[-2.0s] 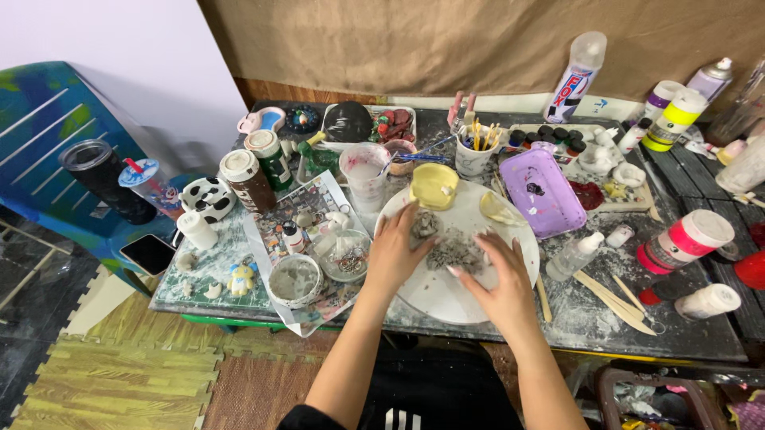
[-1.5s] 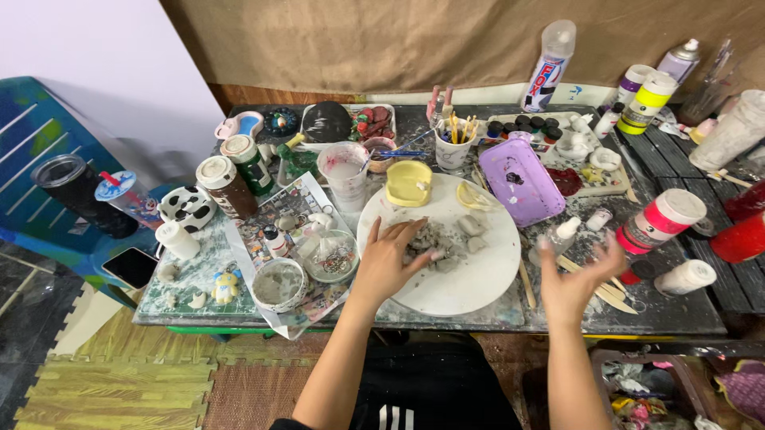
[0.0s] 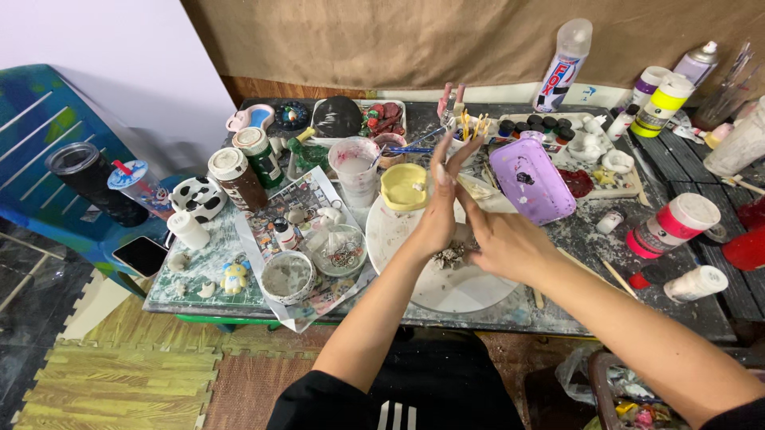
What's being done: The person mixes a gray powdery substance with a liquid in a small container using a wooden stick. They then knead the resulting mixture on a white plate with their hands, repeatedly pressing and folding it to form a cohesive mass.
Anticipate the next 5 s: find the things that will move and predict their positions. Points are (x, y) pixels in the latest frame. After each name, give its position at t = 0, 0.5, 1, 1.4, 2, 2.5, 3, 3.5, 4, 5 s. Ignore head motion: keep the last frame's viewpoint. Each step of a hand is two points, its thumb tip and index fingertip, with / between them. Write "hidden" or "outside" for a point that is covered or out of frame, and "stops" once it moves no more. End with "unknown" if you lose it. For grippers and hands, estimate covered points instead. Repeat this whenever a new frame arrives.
small clear spray bottle: hidden hidden (466, 244) (487, 237) (483, 236) (482, 237) (481, 241) (483, 246) (489, 245) (489, 249)
left hand: (438, 176)/(453, 132) (438, 188)/(459, 135) (430, 189)/(450, 144) (403, 219)/(408, 202) (419, 228)/(424, 215) (452, 268)/(438, 219) (450, 267)/(443, 223) (453, 271)/(443, 221) stops
right hand: (472, 257)/(462, 186) (475, 258)/(456, 204) (476, 257)/(452, 205) (479, 252)/(465, 218) (479, 251)/(451, 224) (471, 246)/(451, 222) (473, 251)/(452, 226) (472, 255)/(452, 229) (477, 256)/(459, 232) (479, 259)/(460, 237)

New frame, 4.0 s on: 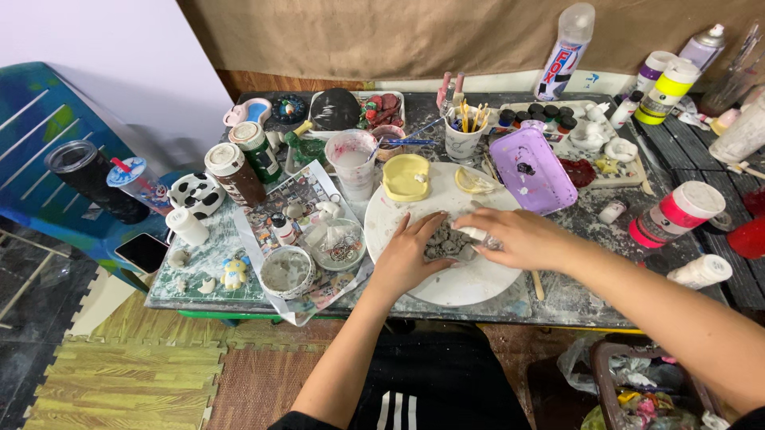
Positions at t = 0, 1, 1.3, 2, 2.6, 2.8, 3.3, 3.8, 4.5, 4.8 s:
gray crumbly clay: (446, 242) (444, 242) (451, 241) (444, 245) (452, 240) (452, 239) (455, 234) (451, 234) (424, 243) (424, 244)
small clear spray bottle: (488, 240) (488, 244) (501, 242) (478, 239) (570, 223) (604, 225) (600, 214) (587, 214) stops
left hand: (453, 267)/(442, 214) (455, 267)/(441, 214) (455, 267)/(443, 213) (455, 267)/(441, 214) (455, 267)/(442, 211) (459, 263)/(441, 202) (464, 246)/(443, 206) (460, 255)/(434, 195) (387, 206)/(392, 187) (383, 201)/(394, 185)
right hand: (475, 251)/(457, 227) (477, 254)/(458, 231) (489, 253)/(471, 229) (470, 248)/(449, 224) (546, 224)/(559, 181) (592, 213)/(631, 185) (581, 203)/(611, 188) (484, 226)/(488, 206) (413, 253)/(420, 227) (418, 252)/(417, 232)

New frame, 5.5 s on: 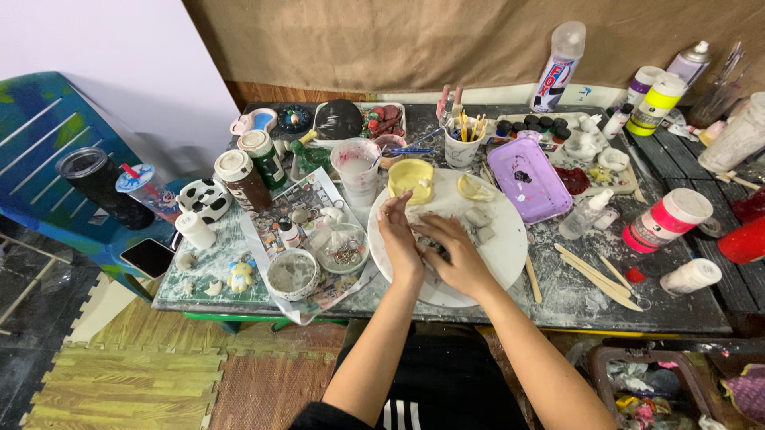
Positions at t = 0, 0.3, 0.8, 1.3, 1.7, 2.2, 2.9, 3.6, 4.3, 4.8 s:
gray crumbly clay: (429, 245) (432, 246) (455, 238) (455, 244) (458, 241) (440, 237) (427, 242) (431, 244) stops
left hand: (383, 213)/(402, 200) (403, 209)/(417, 202) (464, 254)/(446, 216) (458, 247)/(444, 220) (454, 240)/(447, 224) (425, 218)/(416, 194) (385, 214)/(407, 197) (357, 209)/(372, 198) (402, 277)/(402, 250) (424, 264)/(395, 233)
right hand: (424, 253)/(416, 228) (433, 249)/(420, 231) (484, 221)/(474, 209) (493, 218)/(480, 198) (480, 214)/(466, 199) (452, 216)/(441, 199) (423, 240)/(423, 216) (446, 243)/(444, 219) (432, 273)/(434, 228) (426, 268)/(430, 220)

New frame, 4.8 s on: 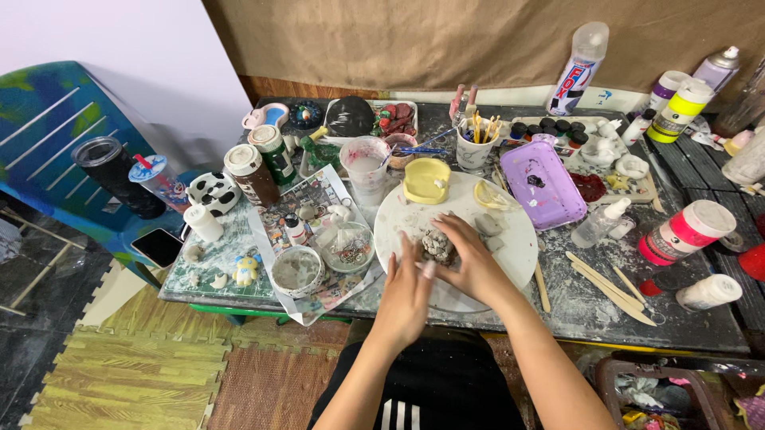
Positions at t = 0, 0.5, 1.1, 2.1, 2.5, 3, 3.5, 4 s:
gray crumbly clay: (436, 246) (428, 240) (433, 241) (441, 223) (439, 225) (446, 240) (432, 240) (449, 241)
left hand: (427, 265)/(398, 232) (397, 248)/(377, 221) (412, 234)/(406, 215) (426, 208)/(430, 196) (431, 208)/(441, 201) (425, 205)/(418, 202) (407, 209)/(408, 207) (434, 215)/(436, 206)
right hand: (429, 269)/(435, 220) (416, 248)/(427, 222) (434, 238)/(432, 222) (444, 208)/(432, 207) (440, 212)/(451, 176) (475, 215)/(468, 197) (438, 266)/(441, 235) (474, 248)/(477, 230)

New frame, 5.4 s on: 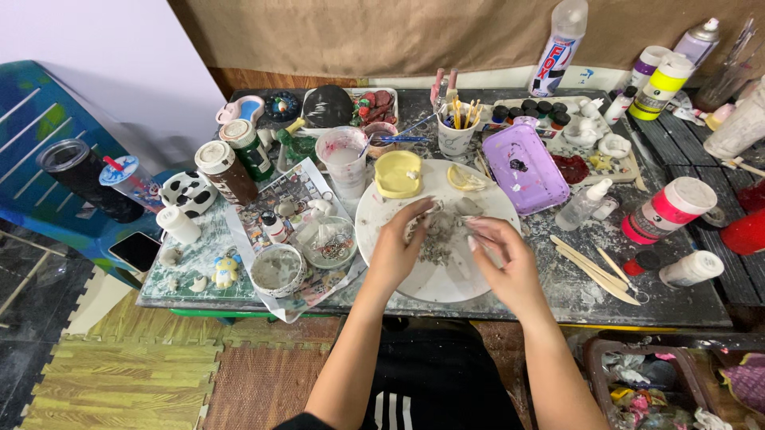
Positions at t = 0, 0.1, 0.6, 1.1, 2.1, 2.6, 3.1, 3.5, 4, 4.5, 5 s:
small clear spray bottle: (582, 205) (582, 205) (582, 205) (582, 205) (482, 243) (481, 252) (529, 265) (514, 261) (490, 247) (493, 253) (492, 257)
left hand: (427, 223)/(430, 196) (414, 228)/(416, 203) (413, 233)/(411, 210) (409, 228)/(413, 211) (465, 167)/(500, 144) (447, 171)/(493, 155) (419, 211)/(431, 206) (420, 232)/(425, 223) (419, 231)/(421, 218) (426, 234)/(412, 211) (426, 234)/(413, 212)
right hand: (474, 244)/(473, 223) (472, 244)/(472, 221) (458, 257)/(455, 238) (564, 203)/(613, 191) (476, 269)/(466, 222) (476, 278)/(464, 215) (520, 262)/(500, 198) (487, 260)/(479, 207) (483, 255)/(460, 220) (483, 260)/(460, 231) (480, 262)/(458, 235)

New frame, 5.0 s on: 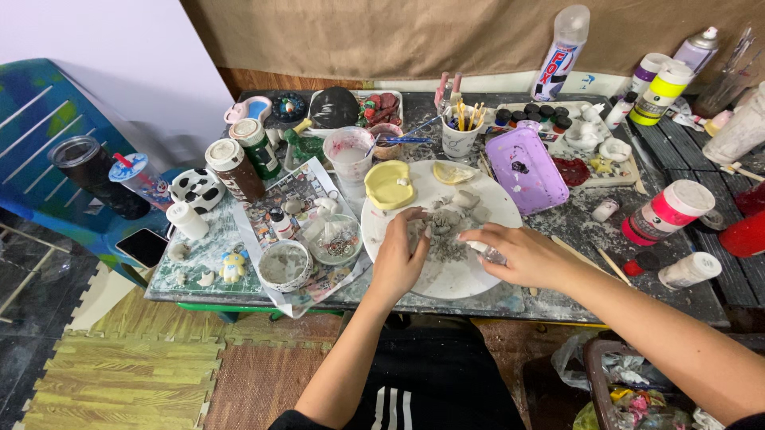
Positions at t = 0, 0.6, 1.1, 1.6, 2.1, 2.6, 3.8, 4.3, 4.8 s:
gray crumbly clay: (446, 233) (446, 233) (450, 231) (448, 224) (450, 226) (440, 227) (429, 228) stops
small clear spray bottle: (493, 254) (492, 265) (579, 211) (572, 206) stops
left hand: (428, 232)/(416, 211) (428, 233)/(418, 212) (459, 266)/(424, 192) (447, 243)/(428, 202) (420, 250)/(417, 227) (420, 251)/(411, 226) (408, 236)/(406, 221) (403, 234)/(404, 219) (427, 260)/(414, 205)
right hand: (481, 260)/(459, 234) (482, 270)/(458, 244) (566, 199)/(609, 176) (560, 196)/(598, 177) (454, 275)/(466, 240) (447, 276)/(458, 246) (461, 214)/(458, 189) (454, 213)/(446, 187) (436, 237)/(433, 209)

